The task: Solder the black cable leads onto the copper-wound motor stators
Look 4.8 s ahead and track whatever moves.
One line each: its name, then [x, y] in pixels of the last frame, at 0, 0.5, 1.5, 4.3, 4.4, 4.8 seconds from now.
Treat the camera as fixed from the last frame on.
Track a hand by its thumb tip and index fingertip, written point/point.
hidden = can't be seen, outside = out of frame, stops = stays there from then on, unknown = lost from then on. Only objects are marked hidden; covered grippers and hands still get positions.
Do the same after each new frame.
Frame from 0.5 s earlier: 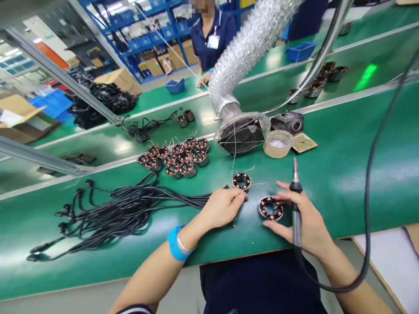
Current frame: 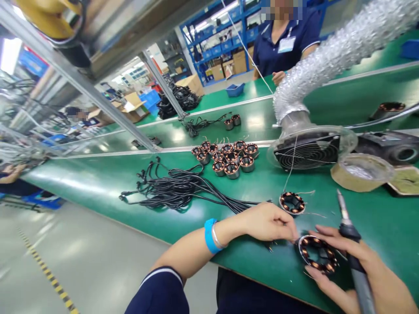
soldering iron: [355, 257] [362, 257] [361, 264] hidden hidden hidden
thin solder wire: [291, 167] [291, 167] [291, 167] [229, 196] [230, 190] [249, 184]
left hand: [299, 241]/[295, 242] [301, 248]/[292, 247] [325, 277]/[300, 257] [247, 265]/[247, 242] [254, 258]/[252, 239] unknown
right hand: [312, 265]/[321, 238] [313, 259]/[326, 239] [317, 260]/[330, 238] unknown

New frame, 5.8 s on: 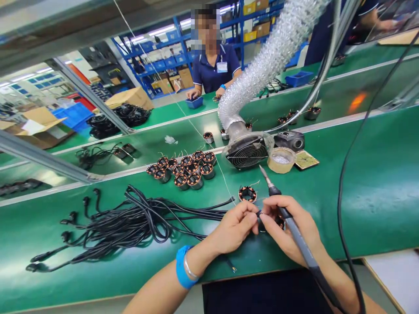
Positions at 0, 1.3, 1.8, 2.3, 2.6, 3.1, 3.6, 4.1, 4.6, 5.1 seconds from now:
soldering iron: [289, 222] [262, 230] [264, 223] [274, 212] [276, 215] [312, 217] [300, 228] [313, 225] [311, 221] [305, 223]
copper-wound motor stator: [272, 222] hidden hidden [260, 221] [262, 220] [269, 216] [272, 219] [268, 210] stops
left hand: [259, 213]/[258, 216] [252, 218]/[262, 220] [252, 218]/[260, 219] [251, 211]/[247, 219] [254, 207]/[248, 217] [254, 203]/[249, 211] stops
right hand: [264, 213]/[264, 204] [248, 217]/[241, 217] [249, 215]/[239, 213] [258, 207]/[250, 200] [258, 207]/[250, 205] [290, 211]/[284, 195] [272, 230]/[272, 207] [297, 221]/[287, 200] [290, 213]/[284, 207] [285, 221]/[277, 209]

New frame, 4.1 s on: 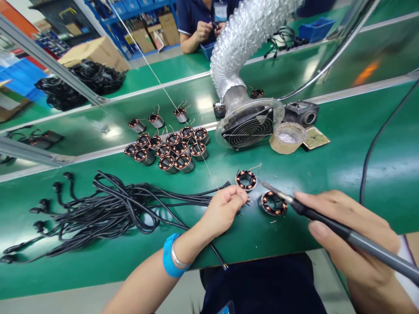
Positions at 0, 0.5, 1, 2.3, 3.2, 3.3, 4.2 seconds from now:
soldering iron: [334, 227] [331, 222] [322, 224] [337, 214] [288, 220] [299, 207] [345, 231]
left hand: [250, 195]/[245, 202] [248, 195]/[245, 203] [251, 194]/[247, 203] [253, 194]/[248, 203] [261, 201]/[250, 209] [262, 201]/[251, 209] [258, 198]/[250, 209]
right hand: [309, 218]/[302, 194] [302, 209]/[295, 202] [294, 217]/[287, 204] [300, 201]/[300, 177] [265, 205]/[256, 200] [268, 203]/[263, 190] [311, 218]/[299, 204]

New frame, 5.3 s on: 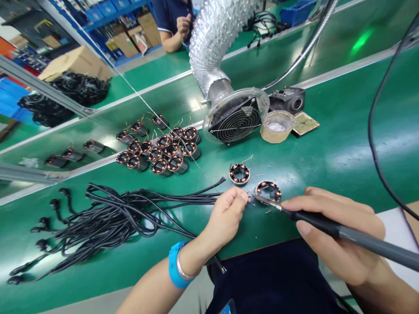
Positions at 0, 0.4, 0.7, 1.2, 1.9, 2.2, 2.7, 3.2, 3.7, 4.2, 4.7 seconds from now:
soldering iron: [327, 228] [345, 231] [344, 228] [282, 215] [292, 223] [297, 214] [301, 212] [346, 237] [343, 250] [361, 252] [340, 184]
right hand: [300, 214]/[286, 209] [310, 217]/[297, 206] [310, 216]/[299, 203] [261, 197]/[250, 197] [266, 206]/[262, 200] [267, 201]/[266, 197] [274, 199]/[268, 190] [310, 221]/[301, 211] [309, 232]/[297, 223] [324, 231]/[312, 219] [312, 171]/[310, 158]

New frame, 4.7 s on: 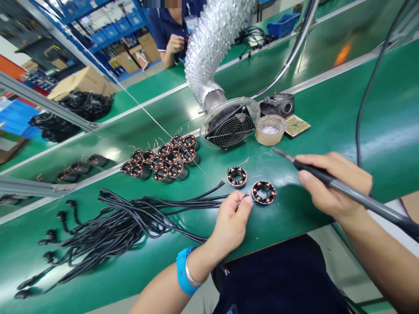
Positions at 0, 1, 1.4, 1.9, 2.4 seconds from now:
soldering iron: [327, 180] [282, 202] [283, 203] [277, 201] [278, 207]
copper-wound motor stator: [263, 193] [260, 191] [265, 197] [264, 202] [261, 206]
left hand: [255, 194]/[246, 210] [249, 194]/[241, 202] [256, 199]/[253, 202] [250, 204]/[253, 209] [252, 214]/[261, 210]
right hand: [302, 170]/[299, 157] [261, 197]/[258, 194] [262, 201]/[258, 195] [261, 200]/[250, 194] [260, 196]/[254, 192]

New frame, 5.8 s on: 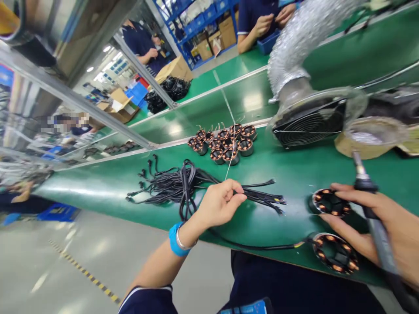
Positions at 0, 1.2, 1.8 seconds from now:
soldering iron: [375, 222] [387, 219] [385, 216]
black power cable: [213, 181] [233, 182] [236, 182]
thin solder wire: [230, 164] [262, 151] [262, 151]
left hand: [243, 195]/[240, 197] [297, 185]/[303, 187] [320, 187]/[313, 200]
right hand: [327, 211]/[339, 193] [327, 197]/[334, 190] [326, 195]/[337, 182]

